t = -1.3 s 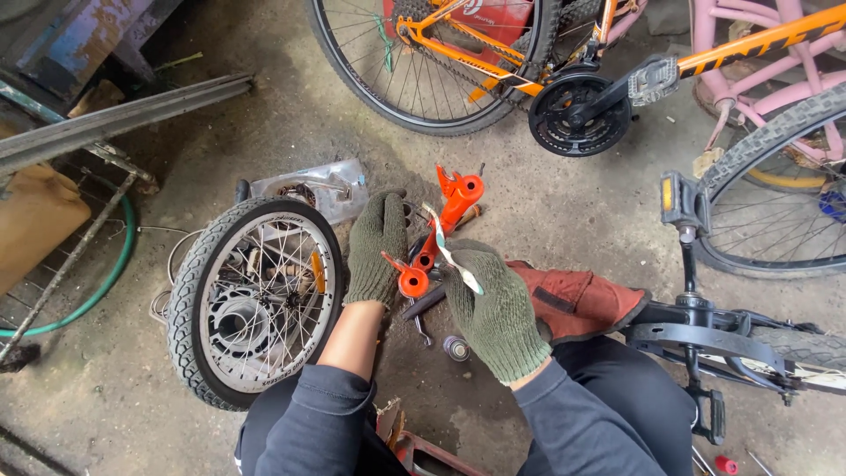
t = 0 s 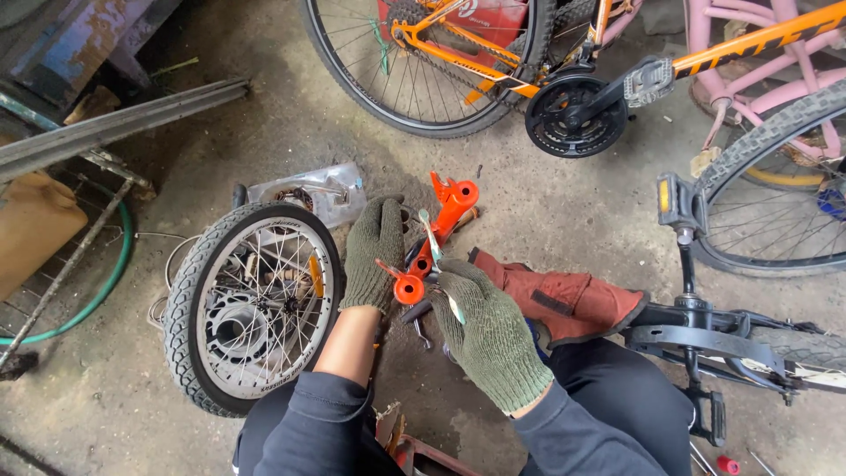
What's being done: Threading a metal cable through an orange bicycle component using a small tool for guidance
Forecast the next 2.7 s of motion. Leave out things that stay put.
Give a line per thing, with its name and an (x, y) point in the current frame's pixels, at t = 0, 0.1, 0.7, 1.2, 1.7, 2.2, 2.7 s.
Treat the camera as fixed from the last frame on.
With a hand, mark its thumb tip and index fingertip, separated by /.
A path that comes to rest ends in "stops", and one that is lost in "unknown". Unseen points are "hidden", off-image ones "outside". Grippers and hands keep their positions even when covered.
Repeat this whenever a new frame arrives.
left hand: (410, 218)/(402, 202) (398, 213)/(404, 206) (401, 215)/(406, 204) (404, 204)/(408, 202) (391, 202)/(407, 201) (388, 208)/(406, 206) (391, 215)/(405, 205)

